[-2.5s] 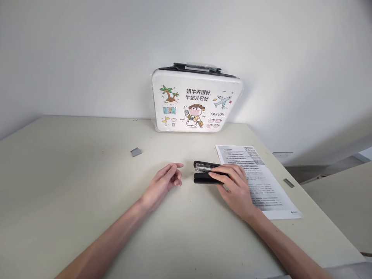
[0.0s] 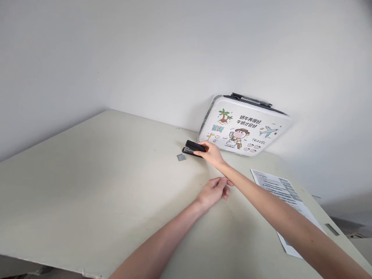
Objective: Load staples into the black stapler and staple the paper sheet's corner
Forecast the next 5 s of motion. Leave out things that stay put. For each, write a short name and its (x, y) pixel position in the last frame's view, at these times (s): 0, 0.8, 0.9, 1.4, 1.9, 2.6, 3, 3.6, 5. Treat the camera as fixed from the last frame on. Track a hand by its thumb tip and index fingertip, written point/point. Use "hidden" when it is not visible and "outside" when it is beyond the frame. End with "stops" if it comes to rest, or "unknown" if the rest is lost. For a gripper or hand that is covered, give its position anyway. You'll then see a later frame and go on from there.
strip of staples: hidden hidden hidden hidden hidden hidden (309, 205) (357, 237) (346, 235)
left hand: (232, 175)/(232, 188) (231, 175)/(231, 188) (231, 174)/(230, 187) (230, 175)/(229, 182) (234, 174)/(234, 185) (243, 180)/(240, 191) (245, 179)/(241, 185) (245, 177)/(239, 182) (193, 156)/(187, 146)
right hand: (195, 152)/(196, 146) (193, 151)/(195, 146) (193, 151)/(195, 146) (205, 153)/(205, 147) (233, 174)/(229, 173) (239, 186)/(234, 186) (309, 211)/(303, 211) (356, 243)/(348, 241) (356, 242)/(352, 244)

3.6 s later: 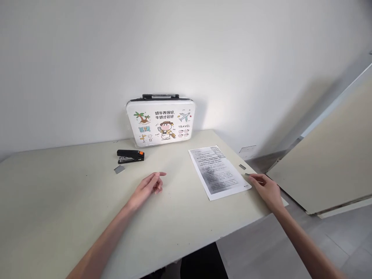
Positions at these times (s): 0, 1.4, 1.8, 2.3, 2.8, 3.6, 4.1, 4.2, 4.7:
printed paper sheet: (216, 170) (216, 170) (216, 170) (218, 173) (207, 180) (164, 205) stops
strip of staples: (119, 169) (120, 170) (118, 171) (126, 175) (129, 177) (122, 177) (121, 176) (120, 176) (117, 174)
left hand: (160, 173)/(166, 177) (127, 171)/(121, 165) (121, 173)/(115, 165) (128, 177)/(128, 171) (135, 181)/(135, 173) (128, 179)/(126, 173) (126, 177)/(124, 173) (126, 176)/(124, 172) (147, 185)/(147, 178)
right hand: (250, 178)/(250, 178) (250, 177)/(252, 178) (249, 179)/(252, 180) (231, 186)/(233, 178) (219, 195)/(216, 183) (178, 220)/(172, 203) (177, 221)/(171, 203) (177, 221)/(171, 203) (178, 195)/(174, 192)

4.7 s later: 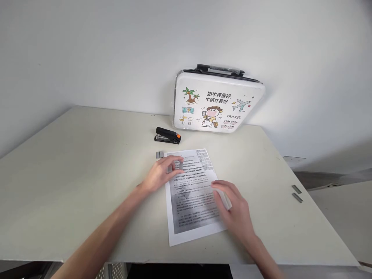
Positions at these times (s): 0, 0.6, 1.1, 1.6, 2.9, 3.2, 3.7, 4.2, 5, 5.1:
black stapler: (168, 136) (168, 136) (168, 136) (168, 136) (219, 157) (235, 177) (232, 183) (220, 179) stops
printed paper sheet: (193, 191) (194, 192) (194, 192) (194, 194) (194, 193) (193, 193) (174, 190) (165, 188) stops
left hand: (183, 171)/(182, 162) (185, 177)/(184, 166) (185, 175)/(185, 165) (180, 171)/(180, 164) (162, 157)/(163, 151) (178, 169)/(178, 156) (168, 180)/(176, 169) (174, 181)/(183, 177) (206, 184)/(204, 179) (205, 184)/(204, 179)
right hand: (216, 194)/(211, 188) (213, 168)/(209, 169) (214, 169)/(210, 170) (192, 152)/(188, 151) (223, 162)/(224, 158) (241, 182)/(240, 176) (237, 187)/(234, 182) (223, 184)/(221, 179) (218, 183)/(218, 177) (221, 180)/(218, 177)

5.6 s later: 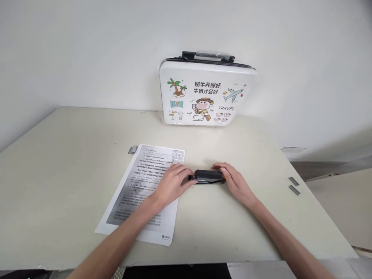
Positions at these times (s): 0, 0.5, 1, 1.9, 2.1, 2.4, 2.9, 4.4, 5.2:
black stapler: (207, 177) (209, 178) (209, 178) (209, 177) (208, 178) (208, 178) (208, 183) (202, 187) (202, 186)
strip of staples: (133, 150) (133, 150) (134, 148) (186, 180) (186, 180) (186, 181) (190, 194) hidden hidden
left hand: (195, 182)/(193, 179) (173, 179)/(174, 173) (138, 152)/(137, 147) (188, 179)/(188, 177) (186, 180)/(186, 178) (187, 180)/(186, 178) (185, 193)/(185, 192) (175, 174)/(176, 174) (169, 166)/(168, 156)
right hand: (223, 170)/(214, 168) (213, 182)/(213, 175) (213, 183)/(212, 176) (213, 183)/(213, 175) (213, 183)/(213, 175) (213, 182)/(213, 175) (216, 182)/(212, 178) (199, 161)/(192, 165) (203, 176)/(201, 186)

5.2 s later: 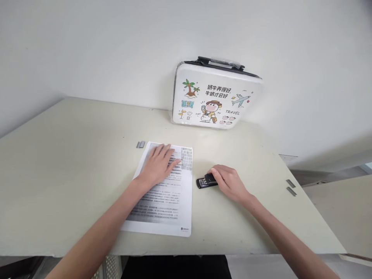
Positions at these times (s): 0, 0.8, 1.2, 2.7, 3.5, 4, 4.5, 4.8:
printed paper sheet: (163, 184) (163, 203) (163, 205) (174, 204) (175, 205) stops
left hand: (178, 161)/(175, 152) (182, 165)/(177, 156) (180, 161)/(175, 158) (206, 192)/(204, 170) (207, 193)/(203, 170) (206, 192)/(203, 170) (206, 192)/(203, 170) (206, 192)/(201, 172)
right hand: (213, 170)/(209, 180) (213, 170)/(209, 182) (214, 170)/(208, 181) (196, 166)/(189, 165) (196, 165)/(190, 164) (195, 167)/(190, 163) (193, 168)/(189, 161) (192, 169)/(187, 161)

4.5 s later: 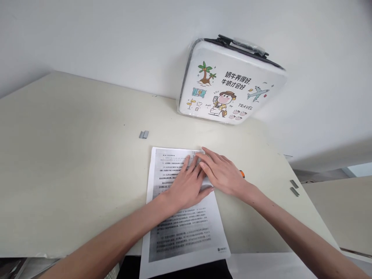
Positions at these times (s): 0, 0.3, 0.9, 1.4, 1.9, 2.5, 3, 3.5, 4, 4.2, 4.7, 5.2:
black stapler: (227, 176) (226, 174) (223, 179) (228, 176) (229, 162) (233, 162) (247, 154) (247, 151) (244, 151) (242, 150) (243, 153) (234, 162)
printed paper sheet: (183, 205) (181, 204) (182, 205) (177, 197) (178, 196) (180, 195) (229, 169) (255, 166) stops
left hand: (215, 190)/(211, 165) (215, 189)/(208, 167) (213, 190)/(211, 164) (211, 185)/(210, 161) (208, 180)/(210, 157) (155, 221)/(167, 192) (216, 189)/(219, 165) (250, 178)/(246, 161) (220, 161)/(218, 160) (209, 153)/(205, 154) (208, 152)/(202, 156) (206, 152)/(201, 156)
right hand: (203, 164)/(196, 155) (201, 164)/(194, 155) (217, 158)/(205, 155) (226, 177)/(225, 173) (226, 165)/(228, 160) (231, 165)/(232, 160) (247, 157)/(246, 152) (250, 153)/(247, 149) (246, 153)/(245, 149) (245, 153)/(245, 149) (245, 155)/(245, 148) (234, 164)/(235, 157)

